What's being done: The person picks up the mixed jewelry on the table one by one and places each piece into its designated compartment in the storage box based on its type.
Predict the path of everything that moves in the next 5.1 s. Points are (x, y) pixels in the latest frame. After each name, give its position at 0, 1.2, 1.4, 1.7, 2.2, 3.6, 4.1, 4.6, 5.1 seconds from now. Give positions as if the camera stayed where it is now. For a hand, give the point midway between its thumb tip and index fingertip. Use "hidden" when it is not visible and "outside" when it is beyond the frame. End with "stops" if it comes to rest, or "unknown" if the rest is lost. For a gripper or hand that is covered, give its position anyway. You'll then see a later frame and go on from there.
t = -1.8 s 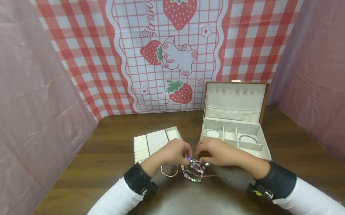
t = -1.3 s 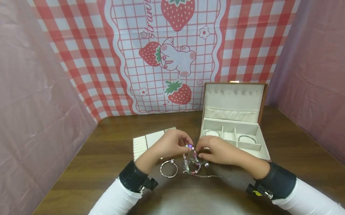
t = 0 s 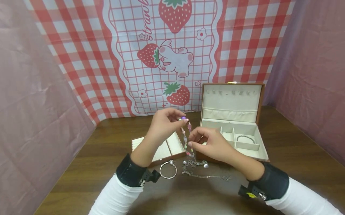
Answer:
colorful beaded necklace: (188, 137) (198, 134) (202, 133) (213, 123) (220, 111) (219, 103) (220, 107) stops
left hand: (189, 120) (187, 126) (190, 127) (192, 131) (202, 140) stops
right hand: (192, 142) (200, 119) (204, 112) (216, 101) (222, 87) (222, 86) (227, 92) (228, 100) (229, 104)

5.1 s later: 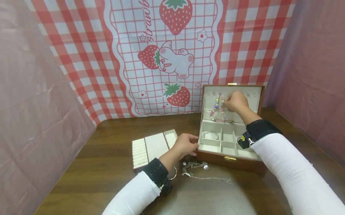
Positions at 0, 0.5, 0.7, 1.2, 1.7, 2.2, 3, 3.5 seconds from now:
colorful beaded necklace: (219, 110) (219, 109) (217, 110) (217, 103) (216, 106) (217, 105) (219, 105) (219, 101)
left hand: (202, 141) (202, 142) (202, 141) (202, 142) (202, 142) (201, 140) (218, 117) (219, 111)
right hand: (229, 105) (226, 116) (219, 115) (218, 118) (219, 122) (223, 114) (226, 108) (227, 100)

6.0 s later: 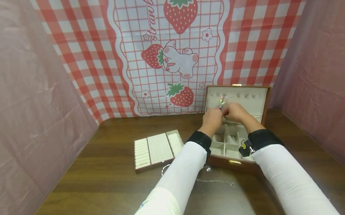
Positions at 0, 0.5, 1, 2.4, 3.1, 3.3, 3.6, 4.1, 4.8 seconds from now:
silver chain necklace with pendant: (208, 168) (208, 168) (208, 168) (208, 168) (208, 168) (208, 168) (208, 168) (196, 169) (181, 170)
left hand: (221, 117) (222, 116) (222, 117) (198, 140) (191, 160) (190, 161) (191, 162) (188, 160) (189, 160)

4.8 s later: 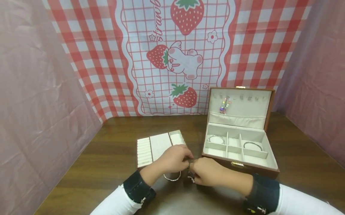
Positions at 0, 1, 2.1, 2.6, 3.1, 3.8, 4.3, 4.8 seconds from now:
silver chain necklace with pendant: (191, 167) (203, 163) (208, 157) (208, 157) (208, 158) (204, 159) (202, 159) (213, 154)
left hand: (193, 160) (196, 156) (204, 151) (201, 140) (205, 133) (206, 138) (206, 138) (208, 141)
right hand: (201, 175) (203, 150) (206, 134) (212, 135) (209, 140) (206, 138) (209, 140) (214, 130)

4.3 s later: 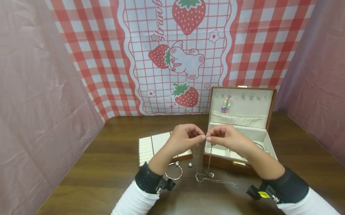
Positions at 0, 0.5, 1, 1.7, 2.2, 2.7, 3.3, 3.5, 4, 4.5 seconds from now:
silver chain necklace with pendant: (204, 156) (215, 152) (233, 131) (257, 99) (246, 101) (246, 107) (246, 111) (245, 113) stops
left hand: (208, 137) (210, 140) (210, 143) (211, 145) (212, 148) stops
right hand: (210, 139) (216, 129) (230, 102) (255, 66) (247, 72) (247, 83) (246, 92) (247, 95) (249, 98) (249, 107)

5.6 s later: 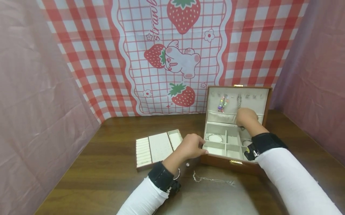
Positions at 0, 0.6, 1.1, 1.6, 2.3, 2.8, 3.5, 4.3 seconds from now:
left hand: (209, 148) (209, 148) (218, 132) (230, 112) (228, 119) stops

